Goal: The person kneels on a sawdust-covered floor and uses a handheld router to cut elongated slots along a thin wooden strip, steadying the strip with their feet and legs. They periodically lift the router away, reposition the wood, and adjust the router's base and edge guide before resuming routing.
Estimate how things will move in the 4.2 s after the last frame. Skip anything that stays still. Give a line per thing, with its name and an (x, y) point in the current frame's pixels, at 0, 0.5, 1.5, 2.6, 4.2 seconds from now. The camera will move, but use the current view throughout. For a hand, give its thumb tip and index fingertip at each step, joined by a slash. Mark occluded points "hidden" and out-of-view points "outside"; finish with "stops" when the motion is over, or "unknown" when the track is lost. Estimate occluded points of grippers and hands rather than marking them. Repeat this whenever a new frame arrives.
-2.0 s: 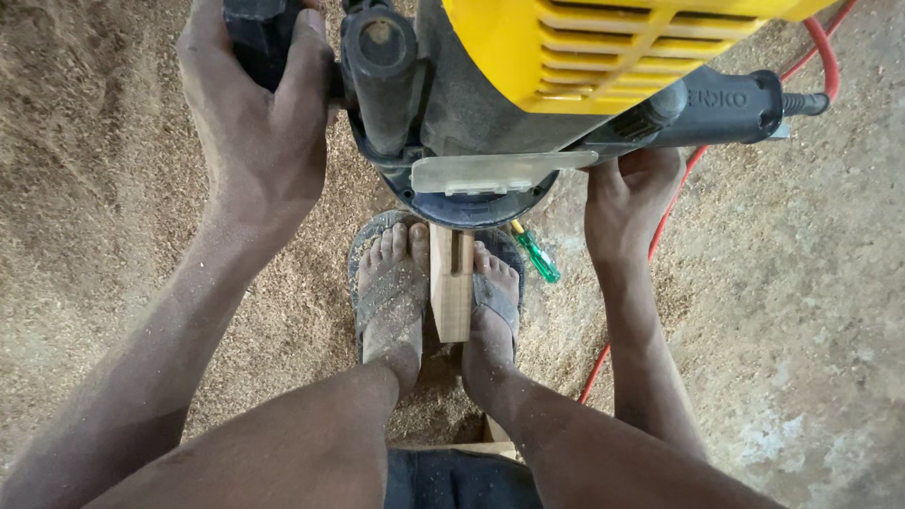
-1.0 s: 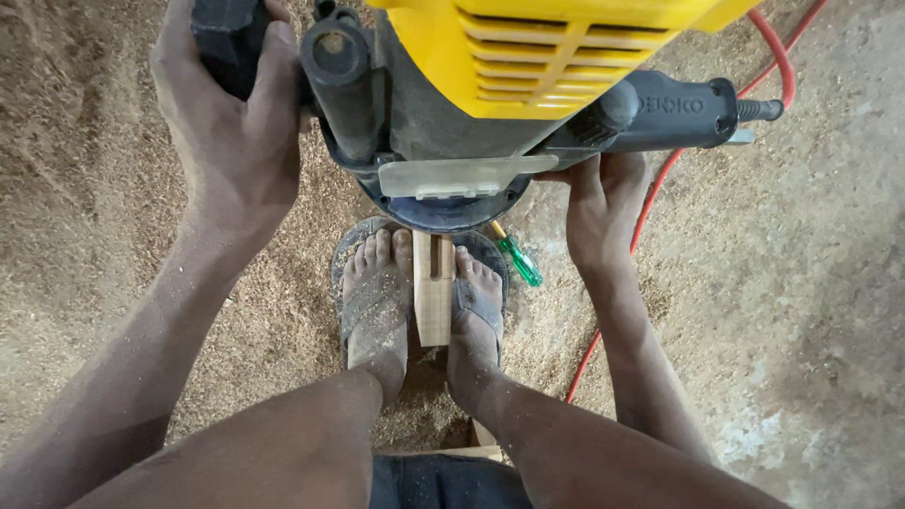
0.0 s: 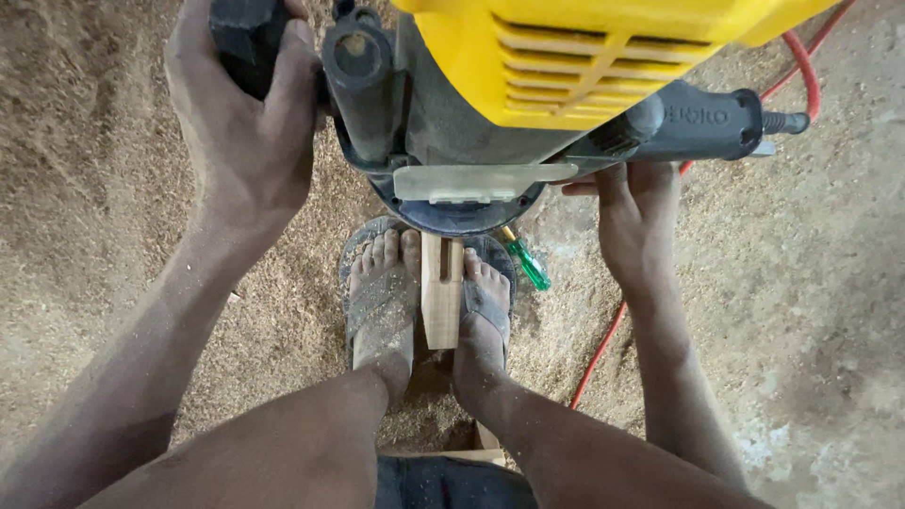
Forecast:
yellow and black router: (489, 96) (488, 95) (491, 94) (524, 72) (550, 63)
left hand: (297, 39)/(285, 28) (289, 51)/(253, 19) (301, 21)/(289, 13) (315, 26)/(268, 27) (307, 32)/(267, 25)
right hand: (602, 144)/(583, 129) (602, 141)/(587, 124) (696, 143)/(702, 117) (657, 48)/(651, 26) (608, 89)/(602, 62)

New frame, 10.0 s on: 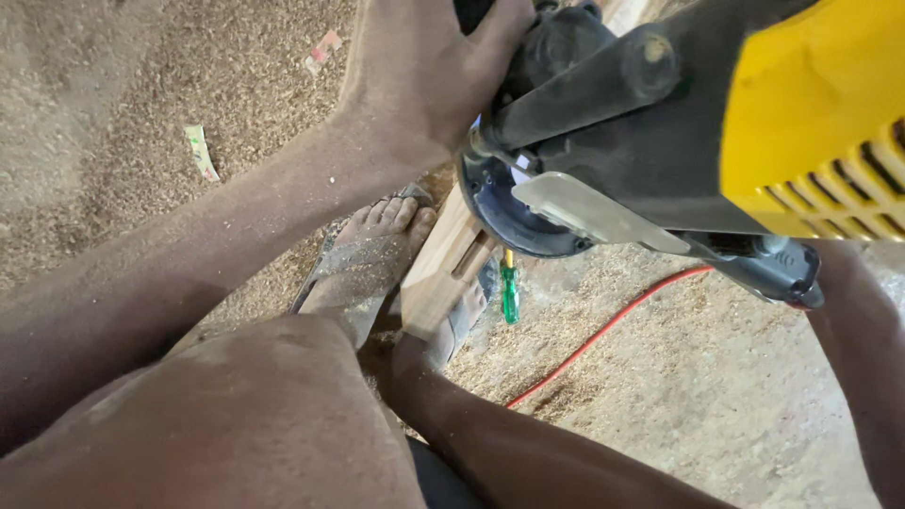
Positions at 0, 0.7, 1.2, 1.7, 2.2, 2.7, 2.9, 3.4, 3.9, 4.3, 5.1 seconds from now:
yellow and black router: (693, 141) (641, 146) (611, 144) (623, 135) (615, 139) (604, 148) (606, 149) (603, 154) (605, 160) (603, 161) (597, 169)
left hand: (519, 1)/outside (506, 22)/outside outside/(452, 4) outside/(447, 7) outside/(451, 8) outside/(441, 9) outside/(441, 6) outside outside outside outside
right hand: (769, 148)/(772, 125) (707, 279)/(727, 237) (666, 249)/(706, 178) (663, 239)/(704, 171) (647, 239)/(706, 179) (654, 246)/(694, 178) (653, 246)/(693, 182) (653, 242)/(688, 192) (657, 238)/(678, 201) (654, 243)/(678, 206) (651, 235)/(669, 216)

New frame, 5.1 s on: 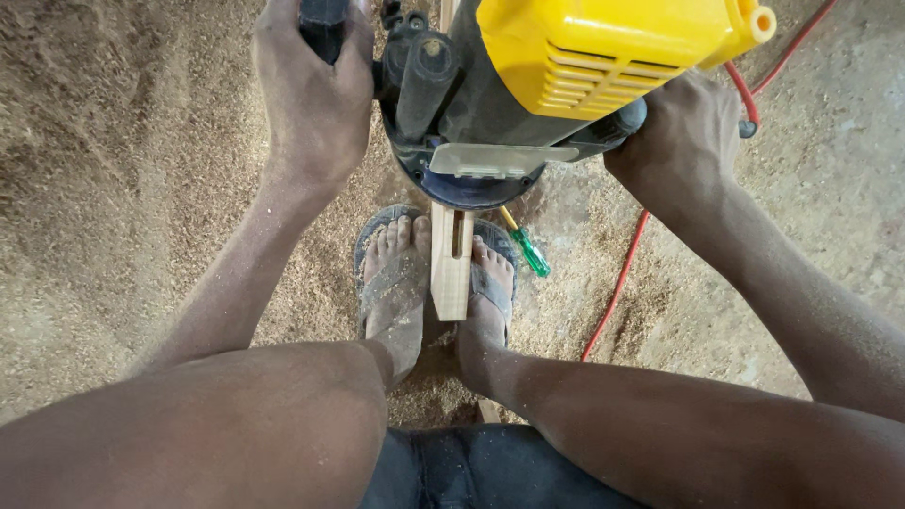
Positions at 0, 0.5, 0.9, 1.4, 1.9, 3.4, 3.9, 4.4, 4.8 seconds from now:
yellow and black router: (523, 85) (523, 91) (522, 94) (525, 99) (516, 118) (511, 78) (514, 101) (518, 95) (514, 85)
left hand: (352, 20)/(344, 27) (352, 29)/(345, 26) (352, 33)/(345, 42) (353, 53)/(345, 44) (369, 48)/(351, 70) (362, 16)/(344, 38) (365, 15)/(352, 48) (373, 14)/(357, 47) (368, 4)/(355, 24)
right hand: (608, 111)/(612, 88) (602, 112)/(619, 99) (609, 123)/(622, 105) (590, 143)/(619, 96) (584, 156)/(595, 118) (610, 134)/(614, 108) (605, 140)/(607, 122) (604, 138)/(608, 122) (610, 132)/(616, 113)

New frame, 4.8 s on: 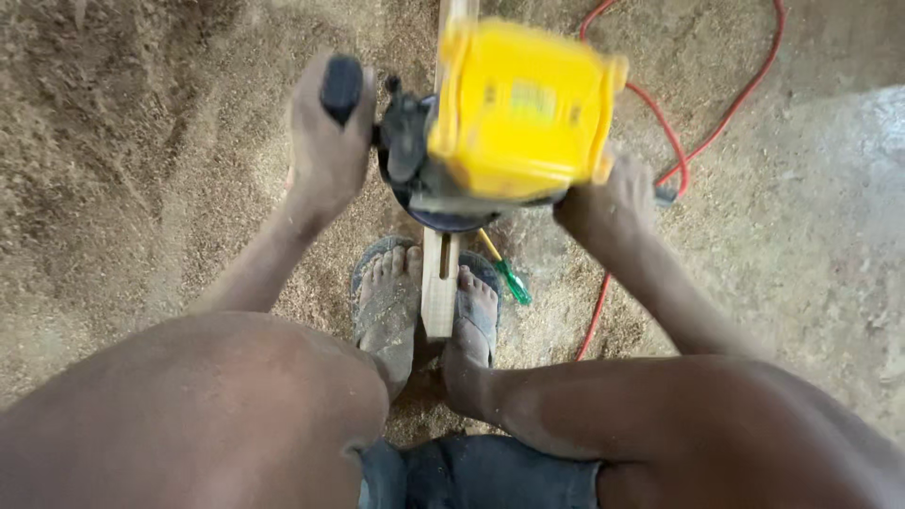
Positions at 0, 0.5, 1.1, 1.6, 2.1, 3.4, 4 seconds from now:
yellow and black router: (488, 134) (494, 126) (499, 124) (497, 117) (498, 79) (496, 69) (499, 59)
left hand: (371, 70)/(359, 85) (371, 72)/(359, 83) (379, 62)/(366, 78) (376, 56)/(363, 78) (371, 26)/(355, 45) (372, 19)/(360, 32) (371, 9)/(356, 3)
right hand: (571, 175)/(575, 159) (569, 172)/(571, 155) (572, 171)/(572, 143) (574, 166)/(571, 142) (569, 137)/(572, 99) (574, 132)/(578, 98) (566, 127)/(571, 75)

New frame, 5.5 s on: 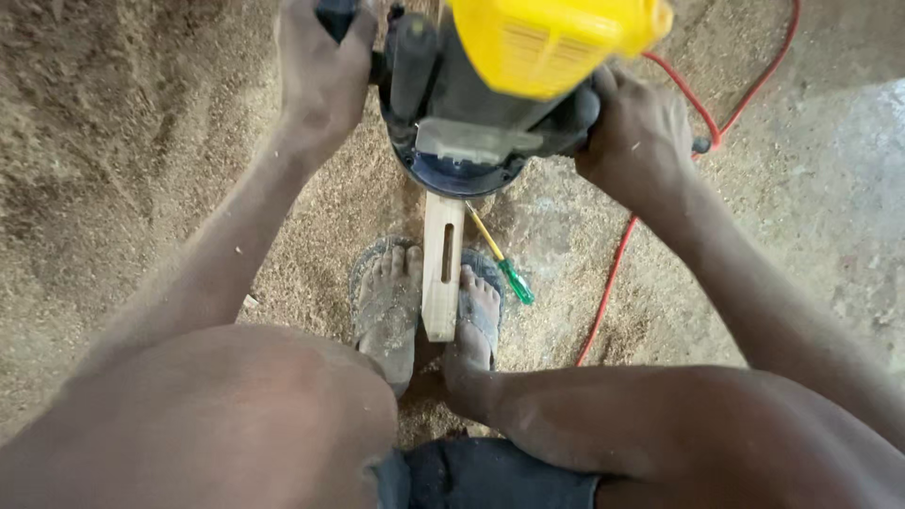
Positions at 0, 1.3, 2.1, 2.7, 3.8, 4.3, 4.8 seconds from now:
yellow and black router: (502, 78) (504, 69) (507, 57) (509, 63) (501, 57) (499, 25) (513, 96)
left hand: (368, 12)/(356, 26) (377, 2)/(367, 23) outside/(353, 0) outside/(356, 4) outside/(355, 13) outside (386, 30)/(371, 34)
right hand: (581, 134)/(589, 95) (581, 126)/(581, 98) (580, 115)/(588, 77) (580, 123)/(585, 84) (579, 117)/(585, 85) (574, 102)/(587, 52) (586, 146)/(582, 142)

